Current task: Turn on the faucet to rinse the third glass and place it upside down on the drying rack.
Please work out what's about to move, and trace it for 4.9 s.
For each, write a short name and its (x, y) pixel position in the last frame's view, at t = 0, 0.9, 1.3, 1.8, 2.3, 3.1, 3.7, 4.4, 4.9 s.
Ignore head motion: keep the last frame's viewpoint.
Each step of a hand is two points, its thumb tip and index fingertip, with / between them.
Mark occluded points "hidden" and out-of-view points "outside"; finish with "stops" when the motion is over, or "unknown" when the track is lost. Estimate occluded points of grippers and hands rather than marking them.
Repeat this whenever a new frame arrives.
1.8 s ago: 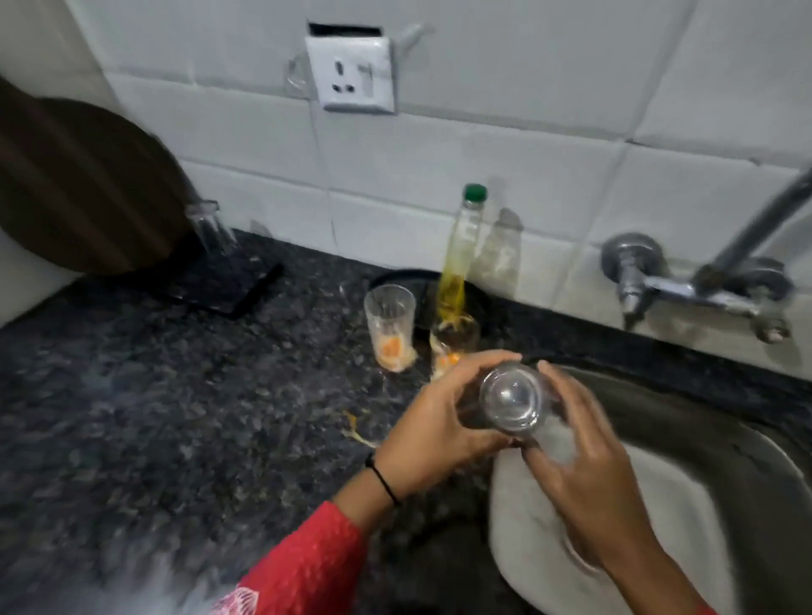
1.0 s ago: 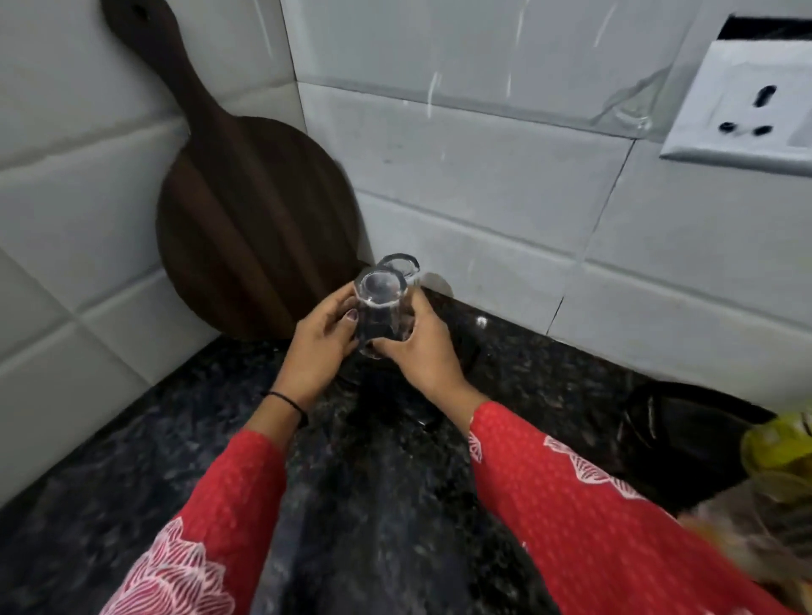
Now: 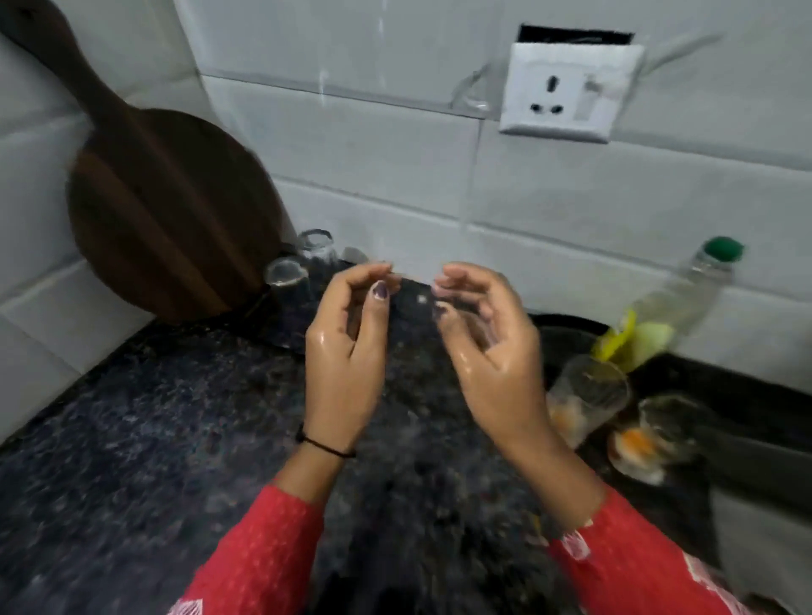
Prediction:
clear faceted drinking glass: (656, 437) (795, 510) outside outside outside outside outside outside outside
left hand: (376, 286)/(386, 268) (783, 517)/(778, 489) outside outside outside outside outside outside outside
right hand: (441, 306)/(444, 271) (759, 511)/(789, 475) outside outside outside outside outside outside outside

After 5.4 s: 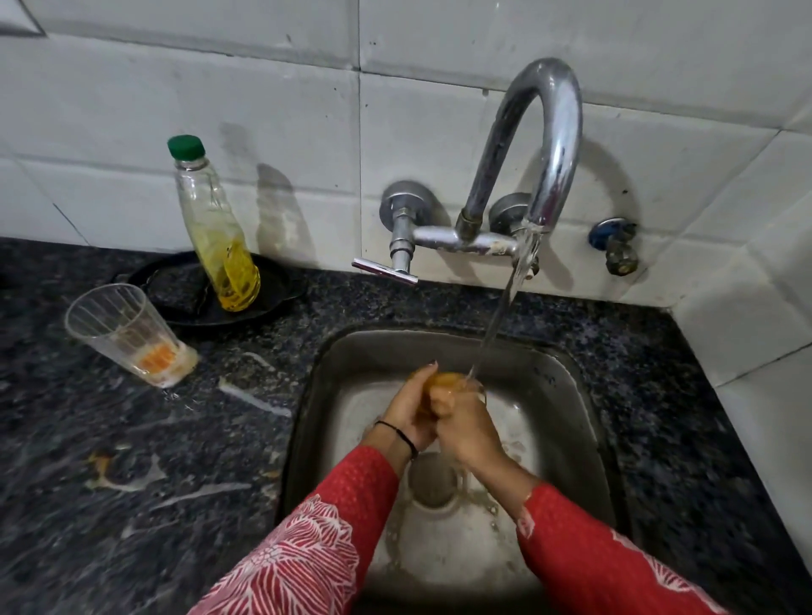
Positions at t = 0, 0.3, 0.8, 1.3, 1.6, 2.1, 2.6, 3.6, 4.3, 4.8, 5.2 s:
clear faceted drinking glass: (453, 392) (441, 395) (439, 395) (452, 391) (444, 391) (447, 410) (444, 407) (455, 402) (449, 396) (453, 399) (447, 396)
left hand: (441, 368)/(463, 387) (449, 364)/(444, 381) (436, 361)/(433, 375) (417, 354)/(452, 384) (412, 366)/(457, 391) (457, 389)/(433, 374) (429, 397)/(453, 400) (481, 402)/(484, 400) (474, 403)/(468, 389) (482, 412)/(477, 396) (472, 411)/(440, 375)
right hand: (434, 409)/(413, 388) (436, 405)/(420, 387) (418, 398)/(401, 393) (424, 418)/(418, 418) (431, 412)/(419, 402) (475, 400)/(483, 402) (469, 370)/(465, 376) (452, 344)/(448, 363) (443, 349)/(443, 372) (453, 347)/(450, 363) (459, 356)/(454, 374)

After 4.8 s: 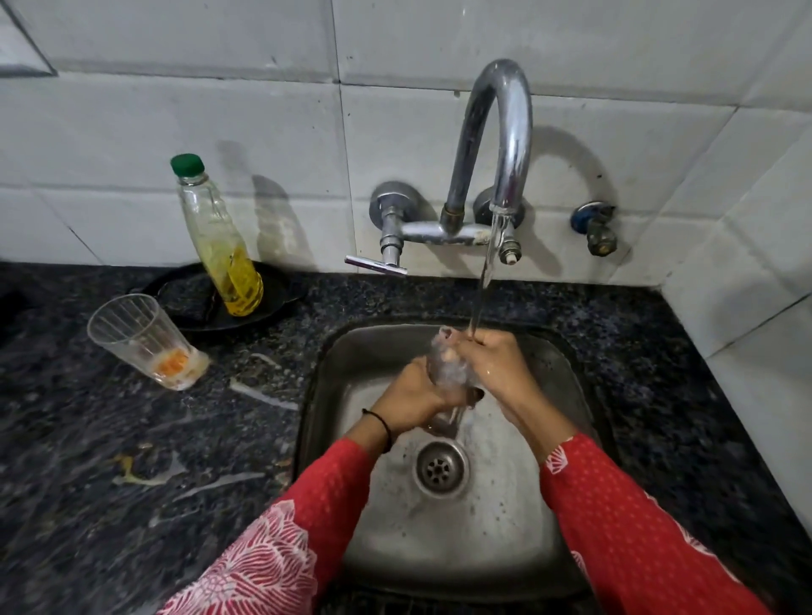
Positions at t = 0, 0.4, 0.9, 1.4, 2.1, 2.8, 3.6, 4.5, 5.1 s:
clear faceted drinking glass: (448, 380) (442, 379) (448, 383) (449, 375) (466, 404) (455, 346) (446, 388) (373, 469) outside
left hand: (475, 391)/(471, 378) (466, 391)/(435, 361) (468, 373)/(473, 377) (466, 410)/(444, 361) (461, 363)/(466, 369) (439, 386)/(436, 367) (390, 303)/(398, 273) (366, 503)/(342, 439) outside
right hand: (444, 332)/(443, 348) (451, 341)/(446, 357) (454, 332)/(449, 349) (429, 377)/(455, 338) (483, 374)/(448, 378) (435, 330)/(461, 298) (449, 341)/(465, 327) (412, 479)/(412, 437) outside

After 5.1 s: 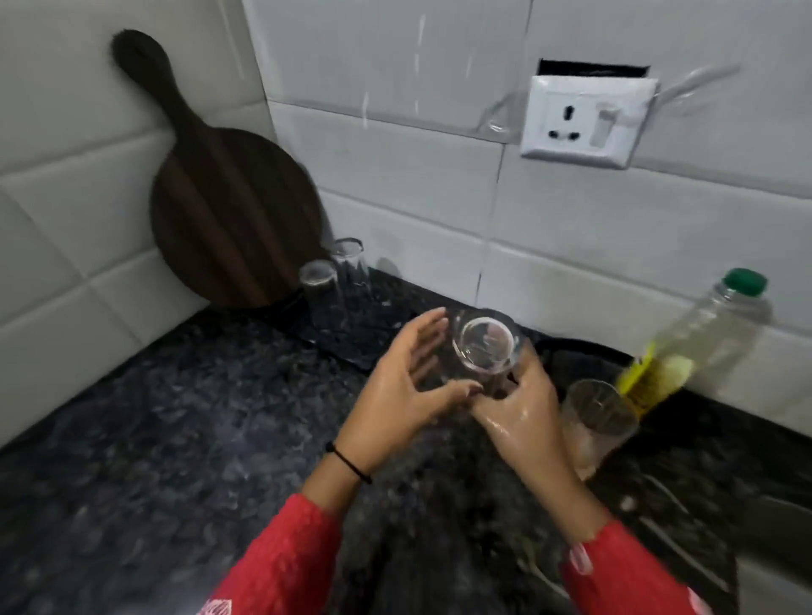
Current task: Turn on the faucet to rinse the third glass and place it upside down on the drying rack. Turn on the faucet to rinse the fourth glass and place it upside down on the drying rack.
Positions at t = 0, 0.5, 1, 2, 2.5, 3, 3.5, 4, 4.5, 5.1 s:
clear faceted drinking glass: (482, 351) (385, 274) (384, 278) (391, 288) (391, 288) (391, 288) hidden hidden hidden hidden
tall ribbed clear glass: (593, 426) (593, 426) (593, 426) (596, 432) outside outside outside outside outside outside
left hand: (472, 389)/(448, 313) (366, 317)/(360, 285) (371, 319)/(366, 287) (583, 425)/(583, 396) outside outside outside outside outside outside
right hand: (448, 391)/(478, 341) (367, 294)/(385, 269) (371, 300)/(388, 273) (570, 436)/(616, 401) outside outside outside outside outside outside

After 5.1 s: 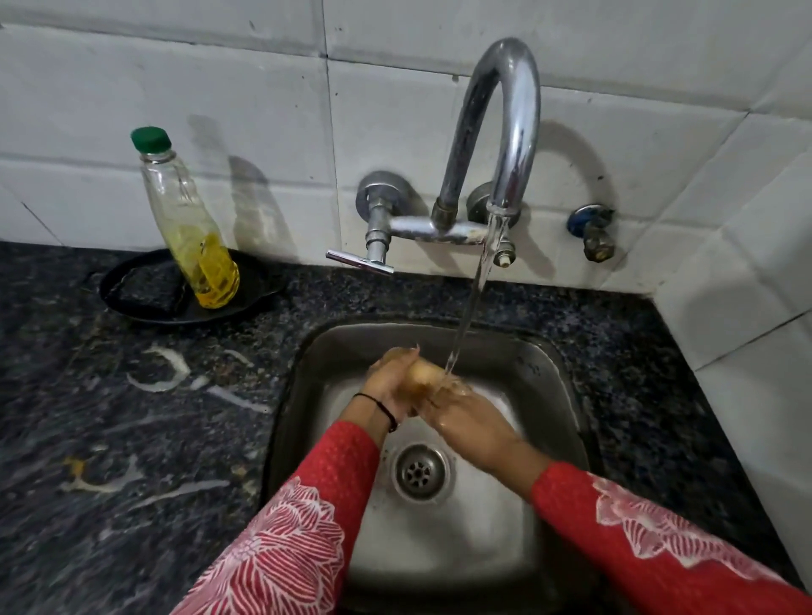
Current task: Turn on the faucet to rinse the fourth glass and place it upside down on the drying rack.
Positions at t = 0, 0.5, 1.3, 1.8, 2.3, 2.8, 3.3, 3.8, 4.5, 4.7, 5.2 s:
tall ribbed clear glass: (429, 382) (418, 381) (425, 366) (428, 362) (432, 375) (427, 388) (446, 388) stops
left hand: (422, 348)/(419, 354) (425, 350)/(420, 363) (400, 340)/(412, 357) (394, 352)/(436, 358) (406, 359)/(443, 375) (392, 371)/(436, 385) (424, 335)/(427, 336) (444, 391)/(472, 393) (462, 375)/(478, 379) (473, 393)/(461, 360) (473, 382)/(462, 357)
right hand: (423, 406)/(408, 401) (405, 384)/(396, 379) (408, 384)/(379, 372) (413, 375)/(404, 372) (423, 396)/(409, 400) (433, 404)/(416, 393) (488, 393)/(470, 404) (484, 353)/(469, 369) (432, 325)/(439, 354) (428, 330)/(448, 364) (438, 322)/(448, 350)

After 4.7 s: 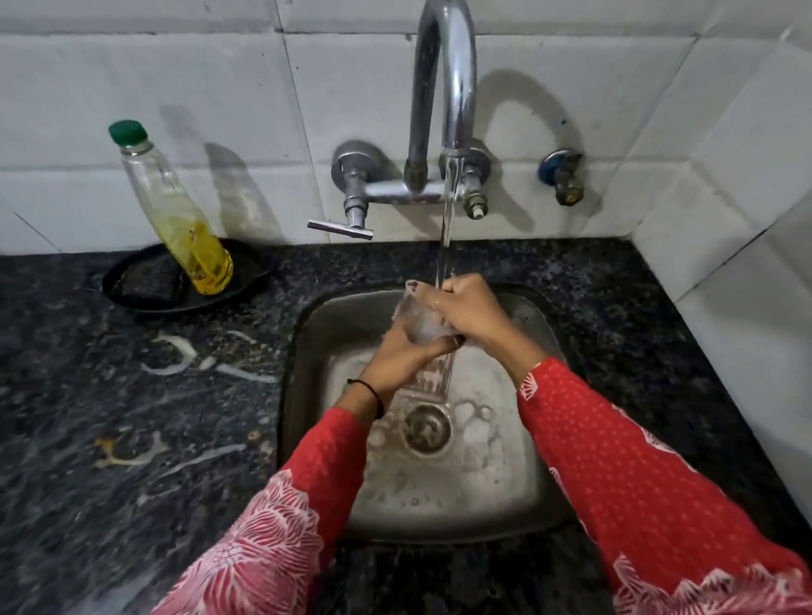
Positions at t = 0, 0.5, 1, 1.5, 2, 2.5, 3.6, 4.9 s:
tall ribbed clear glass: (429, 345) (431, 341) (425, 332) (423, 342) (431, 354) (430, 334) (438, 322) (442, 320)
left hand: (459, 339)/(447, 313) (458, 327)/(448, 310) (435, 305)/(460, 311) (441, 319)/(457, 319) (462, 358)/(434, 322) (450, 374)/(434, 321) (442, 362)/(435, 306) (396, 291)/(410, 303)
right hand: (414, 287)/(435, 317) (421, 279)/(433, 303) (424, 266)/(418, 277) (417, 282)/(418, 298) (415, 301)/(427, 321) (403, 338)/(422, 290) (456, 282)/(444, 284) (452, 341)/(452, 340)

